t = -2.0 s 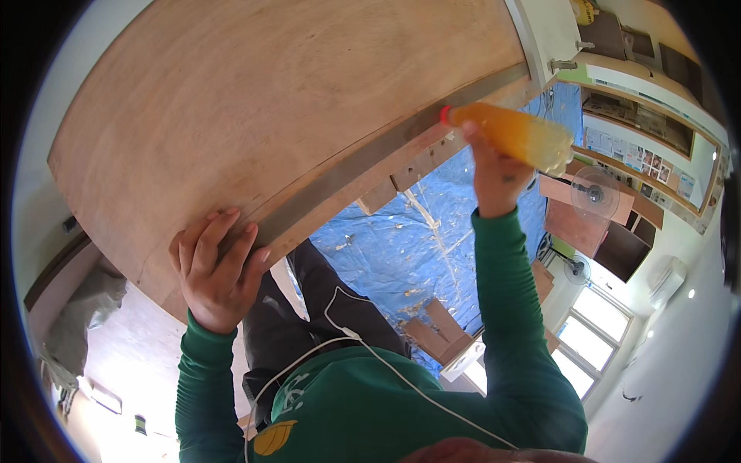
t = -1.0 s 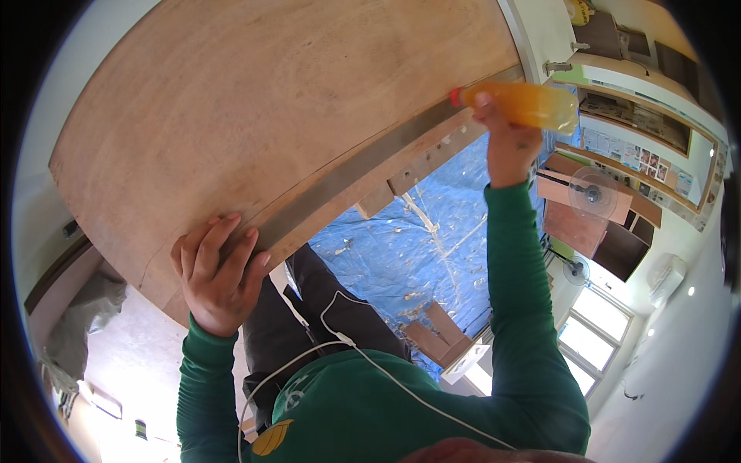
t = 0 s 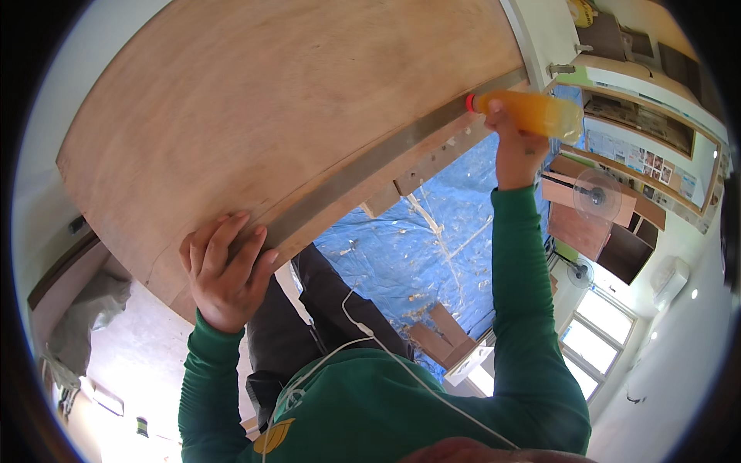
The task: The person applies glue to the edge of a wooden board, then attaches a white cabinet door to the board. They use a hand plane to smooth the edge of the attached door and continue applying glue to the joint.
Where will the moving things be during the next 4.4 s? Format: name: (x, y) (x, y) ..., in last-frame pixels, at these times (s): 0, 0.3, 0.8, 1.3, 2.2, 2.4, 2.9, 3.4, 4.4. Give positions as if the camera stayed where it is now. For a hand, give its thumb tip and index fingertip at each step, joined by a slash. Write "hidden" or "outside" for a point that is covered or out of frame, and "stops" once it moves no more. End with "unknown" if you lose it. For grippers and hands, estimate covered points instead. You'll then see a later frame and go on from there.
plastic bottle of amber glue with red cap: (528, 112) (468, 172) (503, 150) (487, 144) (479, 171) (465, 180) (474, 156) (454, 165) (456, 165)
right hand: (489, 105)/(497, 102) (422, 182)/(445, 145) (509, 145)/(487, 126) (480, 134)/(469, 126) (430, 164)/(456, 140) (412, 181)/(441, 152) (425, 149)/(448, 132) (399, 168)/(429, 139) (392, 186)/(412, 150)

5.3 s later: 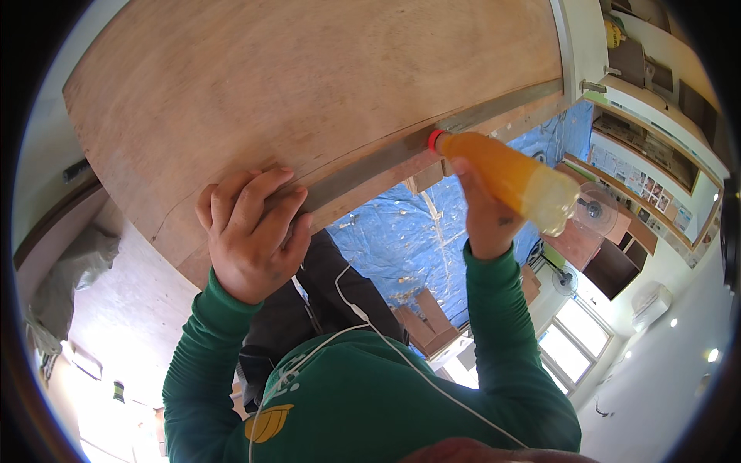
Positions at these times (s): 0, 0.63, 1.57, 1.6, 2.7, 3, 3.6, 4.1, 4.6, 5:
plastic bottle of amber glue with red cap: (506, 176) (510, 164) (488, 195) (478, 205) (478, 187) (523, 155) (551, 132) (535, 152) (473, 197) (502, 197)
right hand: (458, 164)/(486, 146) (490, 157)/(492, 141) (429, 187)/(469, 156) (419, 192)/(462, 159) (420, 184)/(453, 146) (472, 143)/(495, 125) (516, 111)/(527, 107) (492, 138)/(510, 129) (409, 192)/(426, 160) (509, 210)/(486, 164)

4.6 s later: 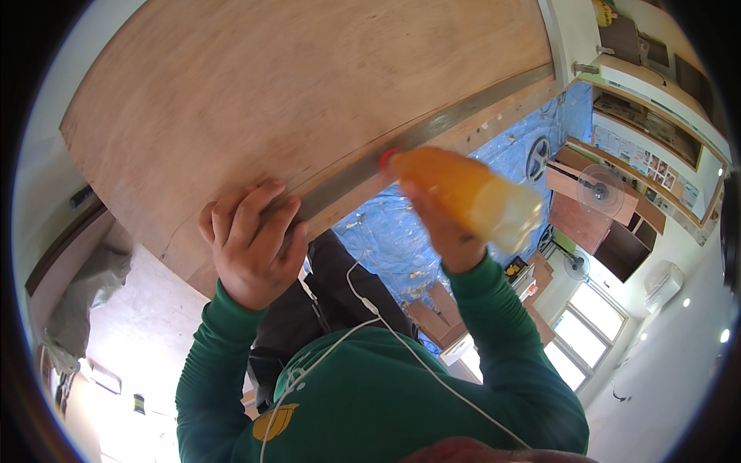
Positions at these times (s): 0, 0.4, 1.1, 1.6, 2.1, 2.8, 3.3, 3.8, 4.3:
plastic bottle of amber glue with red cap: (463, 192) (490, 190) (473, 187) (462, 166) (442, 198) (458, 187) (479, 163) (410, 214) (429, 196)
left hand: (292, 227)/(291, 206) (280, 239)/(275, 216) (267, 244)/(266, 228) stops
right hand: (399, 192)/(414, 160) (498, 203)/(473, 159) (464, 190)/(455, 162) (458, 163)/(446, 147) (410, 192)/(420, 170) (390, 178)/(425, 155) (418, 150)/(444, 137) (351, 206)/(378, 183) (356, 193)/(387, 170)

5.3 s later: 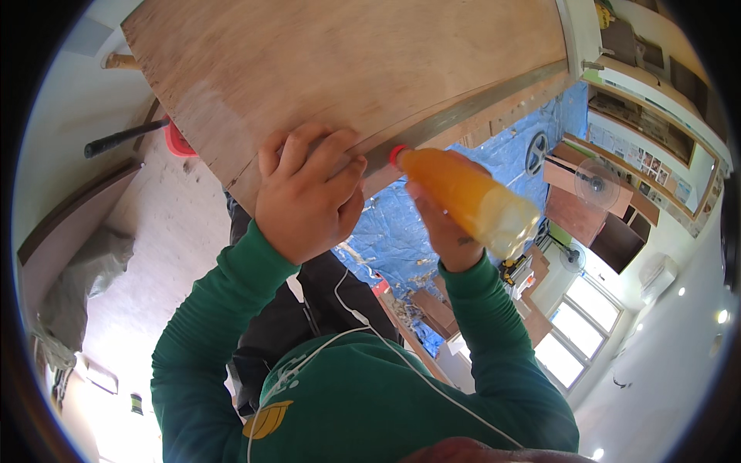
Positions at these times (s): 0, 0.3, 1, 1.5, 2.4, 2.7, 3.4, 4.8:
plastic bottle of amber glue with red cap: (465, 197) (515, 149) (514, 155) (502, 178) (481, 181) (474, 185) (463, 189) (440, 215)
left hand: (347, 182)/(357, 167) (348, 182)/(357, 167) (346, 183)/(356, 167) (344, 182)/(354, 170) (344, 192)/(350, 175) (343, 189)/(355, 178) (339, 192)/(351, 175) (317, 184)/(341, 154)
right hand: (416, 185)/(445, 152) (463, 141)/(492, 121) (469, 141)/(489, 130) (464, 183)/(479, 141) (439, 173)/(465, 146) (421, 176)/(455, 146) (408, 184)/(440, 148) (382, 211)/(411, 165)

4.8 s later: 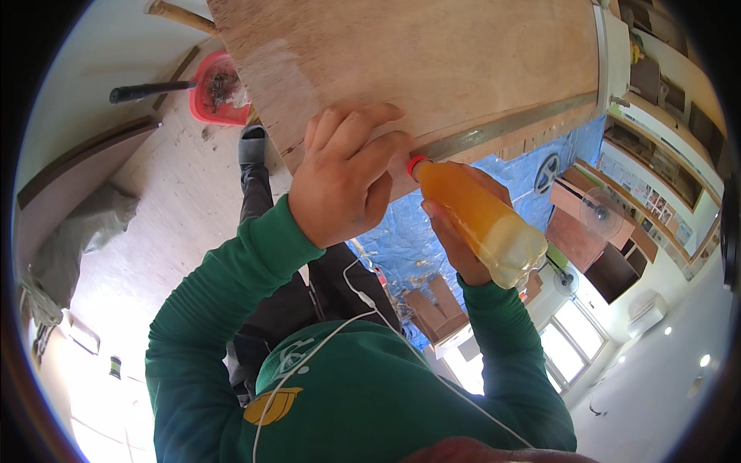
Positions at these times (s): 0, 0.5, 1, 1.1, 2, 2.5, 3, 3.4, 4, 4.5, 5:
plastic bottle of amber glue with red cap: (478, 216) (472, 223) (519, 194) (517, 194) (531, 172) (516, 178) (537, 163) (515, 178) (551, 156) (471, 193) (481, 249)
left hand: (370, 168)/(402, 143) (366, 160)/(403, 140) (366, 165)/(399, 142) (366, 165)/(400, 143) (362, 161)/(393, 140) (367, 164)/(397, 140) (365, 160)/(395, 139) (366, 163)/(395, 141) (361, 162)/(392, 140) (348, 154)/(380, 132) (278, 214)/(282, 185)
right hand: (422, 204)/(460, 166) (419, 210)/(459, 168) (473, 178)/(507, 159) (470, 182)/(501, 161) (481, 152)/(507, 137) (469, 168)/(494, 152) (494, 151)/(511, 131) (476, 171)/(499, 144) (514, 143)/(528, 131) (438, 186)/(459, 162) (498, 241)/(467, 242)

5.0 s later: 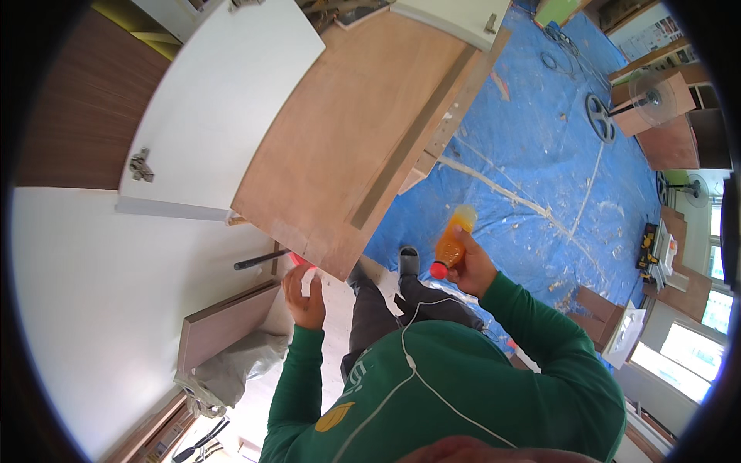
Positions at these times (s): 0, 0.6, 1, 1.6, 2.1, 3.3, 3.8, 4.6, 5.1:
plastic bottle of amber glue with red cap: (454, 241) (476, 167) (422, 131) (413, 152) (406, 160) (427, 141) (427, 124) (439, 84) (418, 45)
left hand: (314, 280)/(308, 267) (314, 282)/(306, 275) (320, 276)/(312, 268) (312, 292)/(306, 283) (302, 295)/(296, 286) (286, 301)/(280, 290) (287, 299)/(282, 288) (299, 267)/(291, 260) (387, 230)/(375, 222)
right hand: (459, 226)/(442, 243) (479, 158)/(462, 165) (405, 152)/(405, 145) (395, 167)/(399, 158) (391, 171)/(397, 159) (401, 157)/(411, 153) (405, 141)/(413, 138) (432, 66)/(435, 87) (401, 46)/(423, 44)

